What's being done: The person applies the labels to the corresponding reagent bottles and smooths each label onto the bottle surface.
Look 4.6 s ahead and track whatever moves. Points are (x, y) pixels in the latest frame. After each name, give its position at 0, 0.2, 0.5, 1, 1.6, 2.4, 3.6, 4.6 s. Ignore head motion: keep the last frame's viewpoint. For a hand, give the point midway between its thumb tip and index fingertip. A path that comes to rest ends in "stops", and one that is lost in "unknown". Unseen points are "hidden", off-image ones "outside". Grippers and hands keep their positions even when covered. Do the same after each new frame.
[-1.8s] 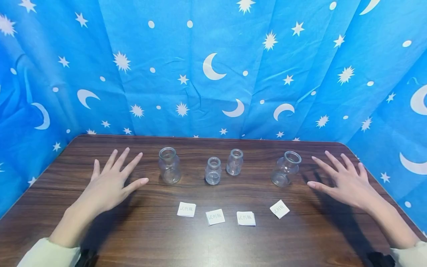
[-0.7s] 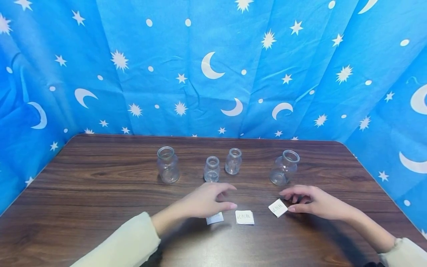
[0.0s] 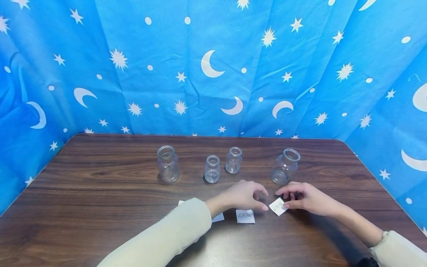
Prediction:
white handwritten label: (278, 207) (278, 207) (278, 207) (278, 207) (279, 206) (273, 193) stops
left hand: (270, 202) (272, 202) (273, 202) (274, 204) (275, 205) (269, 190) (272, 193) (271, 194)
right hand: (282, 200) (282, 200) (282, 201) (283, 203) (284, 201) (285, 195) (278, 193) (277, 193)

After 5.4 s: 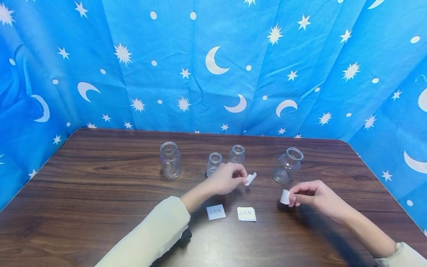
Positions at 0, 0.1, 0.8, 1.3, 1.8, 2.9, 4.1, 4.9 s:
white handwritten label: (250, 179) (251, 180) (250, 182) (254, 181) (266, 192) (268, 191) (288, 175) (287, 177)
white label backing paper: (285, 197) (283, 200) (285, 200) (275, 204) stops
left hand: (249, 181) (249, 181) (249, 184) (253, 183) (267, 193) (266, 181) (283, 167) (283, 165)
right hand: (292, 197) (290, 200) (292, 201) (290, 196) (274, 191) (277, 190) (297, 177) (296, 178)

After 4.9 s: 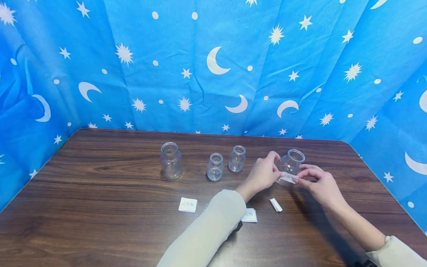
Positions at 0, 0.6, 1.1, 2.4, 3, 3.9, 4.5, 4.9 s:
left hand: (284, 166) (286, 166) (283, 168) (284, 168) (270, 174) (243, 214) stops
right hand: (298, 179) (298, 172) (295, 173) (300, 170) (302, 173) (259, 211) (254, 217) (257, 217)

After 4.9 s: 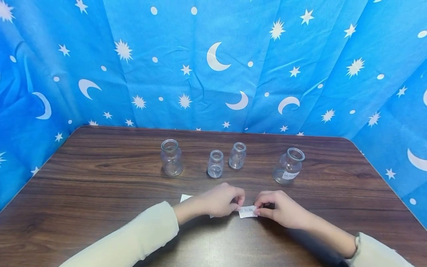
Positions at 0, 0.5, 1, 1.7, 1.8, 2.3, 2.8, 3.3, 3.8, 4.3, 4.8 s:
white handwritten label: (248, 211) (250, 199) (250, 200) (247, 199) (247, 199) (248, 200) (249, 196) (239, 190) (220, 187) (229, 188) (241, 188)
white label backing paper: hidden hidden hidden hidden hidden hidden (252, 196) (255, 194) (263, 197) (246, 211) (246, 211)
left hand: (242, 207) (245, 190) (249, 196) (250, 198) (250, 198) (251, 195) (247, 193) (233, 189) (219, 186) (228, 187) (242, 187)
right hand: (257, 213) (261, 202) (255, 201) (252, 199) (252, 199) (254, 198) (258, 197) (268, 197) (270, 199) (255, 195) (244, 193)

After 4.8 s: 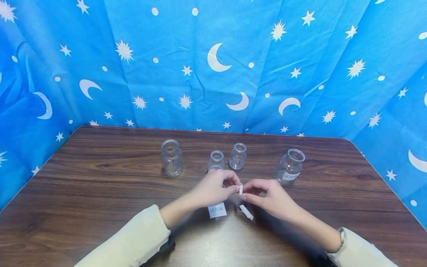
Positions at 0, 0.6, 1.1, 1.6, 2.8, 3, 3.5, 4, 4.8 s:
white handwritten label: (241, 189) (240, 188) (241, 184) (245, 175) (245, 169) (246, 170) (248, 173) stops
small clear glass bottle: (238, 156) (238, 156) (238, 156) (238, 156) (240, 157) (242, 159) (245, 162) (247, 164) (249, 166)
left hand: (242, 188) (238, 188) (237, 185) (241, 177) (243, 173) stops
right hand: (244, 194) (247, 193) (248, 188) (251, 176) (251, 169) (252, 170) (254, 172) stops

